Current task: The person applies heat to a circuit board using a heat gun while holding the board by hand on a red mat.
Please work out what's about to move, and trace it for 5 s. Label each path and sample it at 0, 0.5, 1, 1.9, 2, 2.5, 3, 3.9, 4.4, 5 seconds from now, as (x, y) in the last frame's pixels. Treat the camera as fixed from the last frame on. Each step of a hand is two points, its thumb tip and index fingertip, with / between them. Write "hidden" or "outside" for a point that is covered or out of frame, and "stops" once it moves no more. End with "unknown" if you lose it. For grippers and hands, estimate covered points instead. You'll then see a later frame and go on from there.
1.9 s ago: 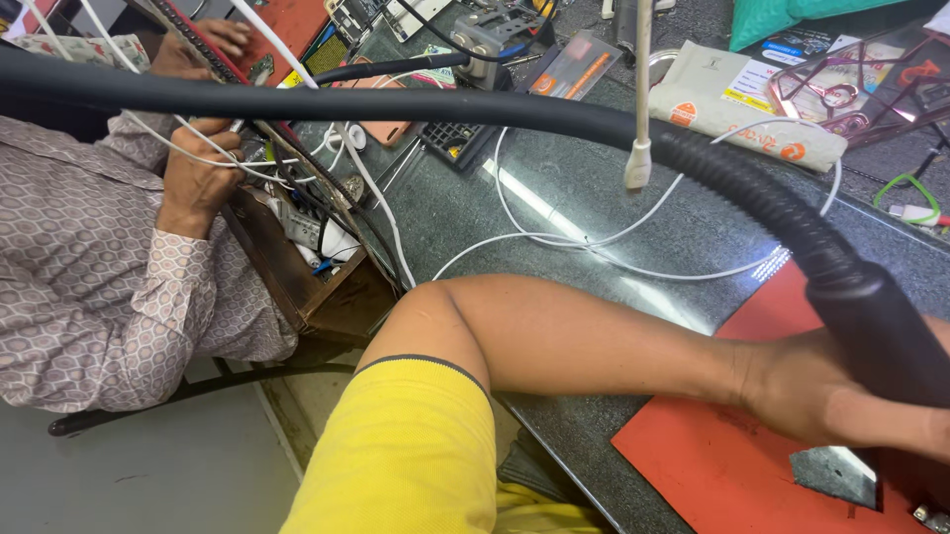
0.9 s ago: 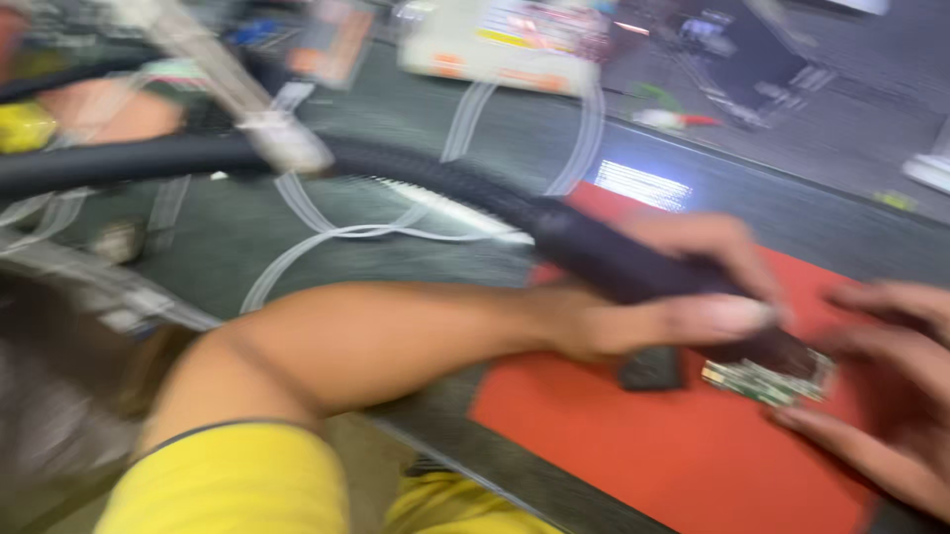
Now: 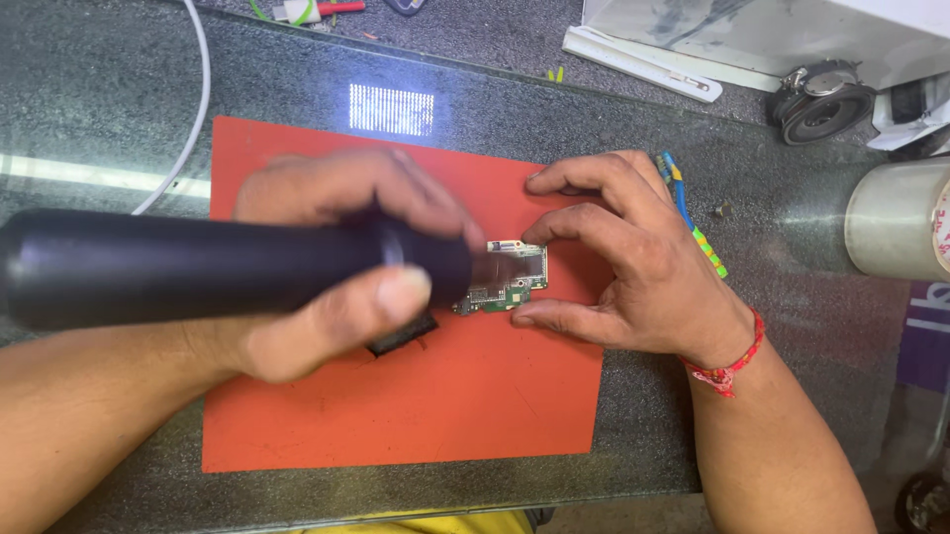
black heat gun with hose: (275, 267) (335, 310) (312, 303) (271, 292) (264, 319) (273, 311) (272, 305) (275, 299) (268, 297) (270, 307)
small green circuit board: (505, 277) (387, 298) (192, 351) (479, 285) (482, 277) (484, 276) (486, 277) (482, 289) (481, 286) (484, 281)
left hand: (423, 308)/(445, 255) (401, 308)/(422, 234) (403, 331)/(414, 247) (385, 320)/(407, 239) (387, 350)/(414, 263) (383, 346)/(410, 262) (384, 340)/(407, 255) (397, 356)/(409, 266) (385, 347)/(404, 259) (400, 342)/(411, 258)
right hand: (519, 323)/(539, 238) (413, 341)/(421, 243) (192, 433)/(197, 331) (510, 321)/(511, 245) (508, 320)/(512, 245) (511, 316)/(515, 244) (513, 317)/(517, 246) (528, 302)/(528, 249) stops

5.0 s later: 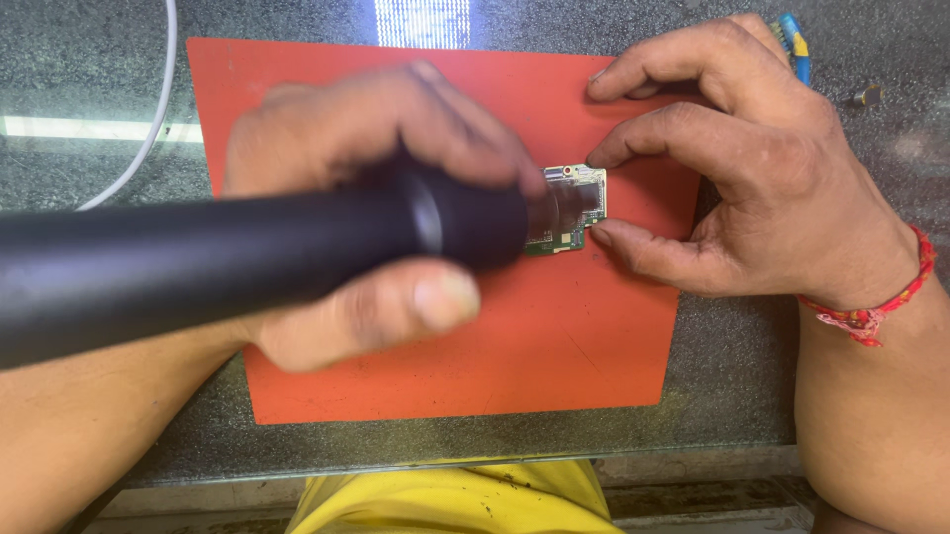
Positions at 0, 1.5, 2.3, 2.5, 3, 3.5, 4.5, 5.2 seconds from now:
black heat gun with hose: (297, 252) (371, 225) (389, 240) (386, 248) (379, 263) (382, 286) (371, 229) (377, 239)
small green circuit board: (557, 209) (573, 223) (567, 218) (568, 216) (567, 219) (570, 219) (560, 221) (556, 216)
left hand: (467, 292)/(472, 179) (478, 279)/(506, 180) (485, 277)/(513, 181) (494, 295)/(516, 193) (489, 307)/(510, 200) (493, 323)/(515, 209) (473, 265)/(503, 179) (487, 284)/(503, 204)
right hand: (610, 227)/(612, 162) (606, 266)/(622, 176) (597, 271)/(610, 171) (600, 270)/(610, 169) (621, 247)/(628, 178) (629, 251)/(623, 184) (616, 246)/(618, 177) (615, 242)/(609, 172)

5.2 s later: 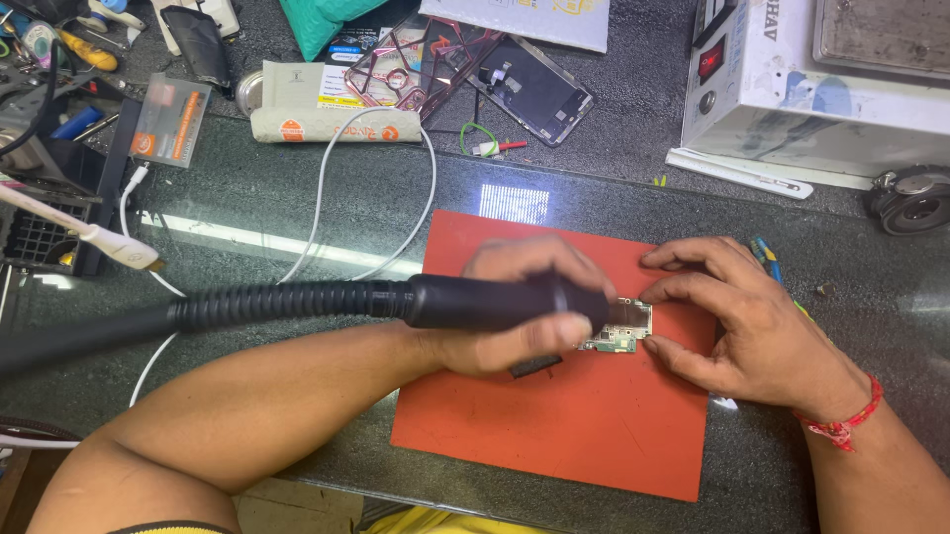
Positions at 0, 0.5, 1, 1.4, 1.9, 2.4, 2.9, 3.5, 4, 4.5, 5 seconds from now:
right hand: (659, 348)/(653, 299) (659, 347)/(653, 301) (643, 360)/(644, 294) (642, 355)/(642, 289) (645, 352)/(652, 288) (647, 352)/(646, 290) (647, 352)/(648, 291) (643, 355)/(650, 293) stops

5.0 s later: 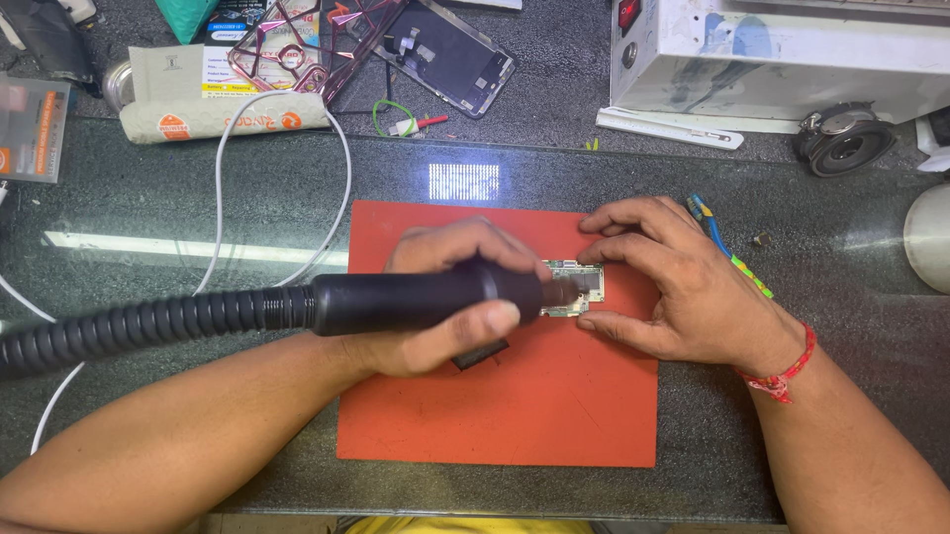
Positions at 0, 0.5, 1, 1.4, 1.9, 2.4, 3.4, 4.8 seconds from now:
black heat gun with hose: (442, 300) (443, 308) (442, 314) (436, 285) (440, 301) (433, 307) (423, 288) (439, 276)
left hand: (504, 315)/(519, 270) (509, 323)/(518, 276) (504, 332)/(516, 286) (504, 306)/(512, 265) (505, 319)/(516, 279) (498, 325)/(513, 284) (483, 300)/(502, 266) (493, 291)/(511, 262)

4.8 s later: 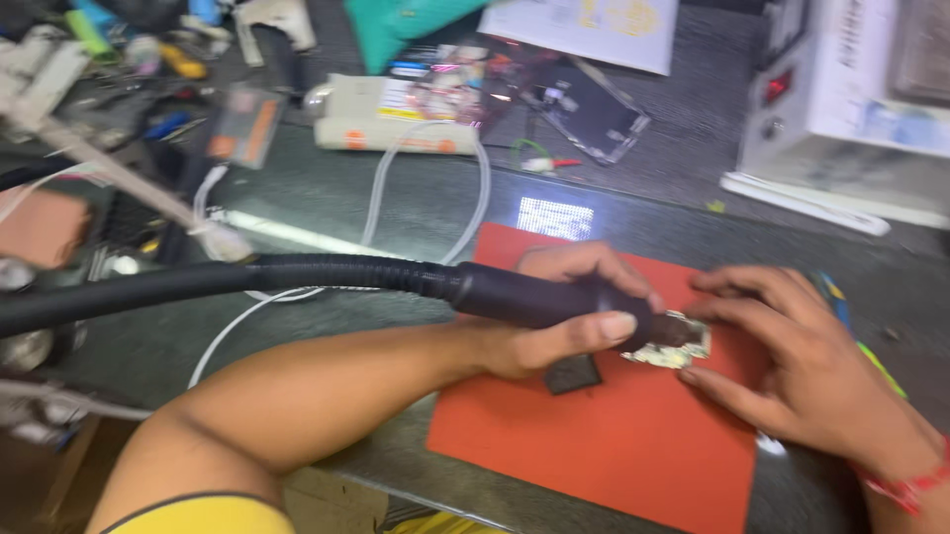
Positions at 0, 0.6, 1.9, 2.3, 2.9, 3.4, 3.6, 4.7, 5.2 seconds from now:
black heat gun with hose: (567, 304) (558, 302) (552, 319) (550, 318) (547, 317) (549, 320) stops
left hand: (621, 327)/(635, 304) (612, 321)/(623, 300) (616, 346)/(628, 310) (617, 339)/(629, 304) (614, 343)/(626, 304) (616, 345)/(628, 306) (611, 342)/(627, 303) (610, 347)/(628, 309) (611, 357)/(627, 319)

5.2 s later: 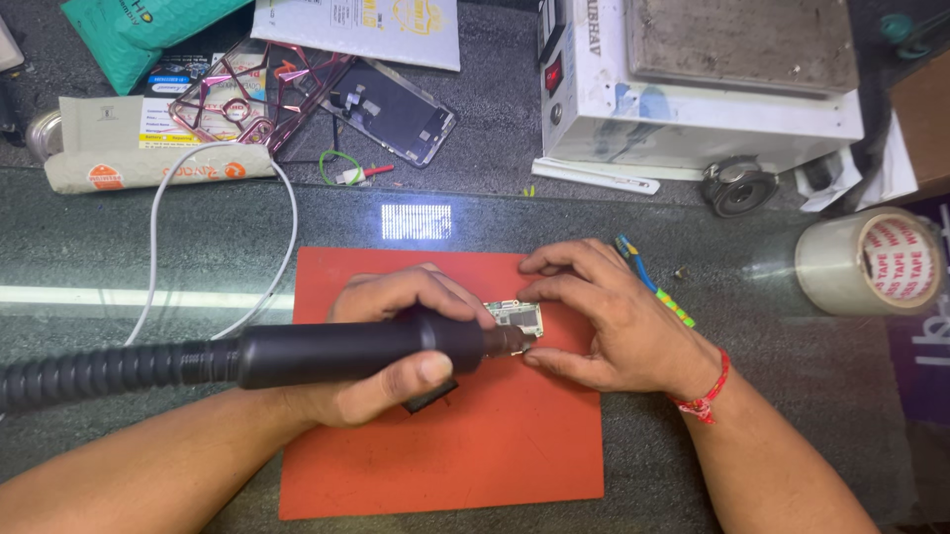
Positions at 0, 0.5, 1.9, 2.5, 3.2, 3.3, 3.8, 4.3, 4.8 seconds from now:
black heat gun with hose: (378, 350) (343, 333) (336, 330) (331, 330) (334, 330) (332, 336) (342, 336) (342, 341) (351, 335)
small green circuit board: (508, 326) (507, 344) (506, 344) (506, 345) (507, 339) (504, 336) (494, 340) (492, 329) (486, 341)
left hand: (443, 369)/(458, 322) (406, 336)/(435, 319) (402, 324)/(420, 308) (398, 324)/(420, 306) (395, 327)/(424, 309) (395, 341)/(427, 320) (401, 338)/(426, 317) (406, 348)/(433, 325) (412, 335)/(435, 306)
right hand: (534, 361)/(527, 297) (531, 383)/(528, 310) (528, 379)/(527, 313) (530, 381)/(527, 314) (526, 375)/(525, 309) (523, 373)/(524, 307) (511, 378)/(514, 313) (514, 368)/(515, 303) (523, 365)/(516, 312)

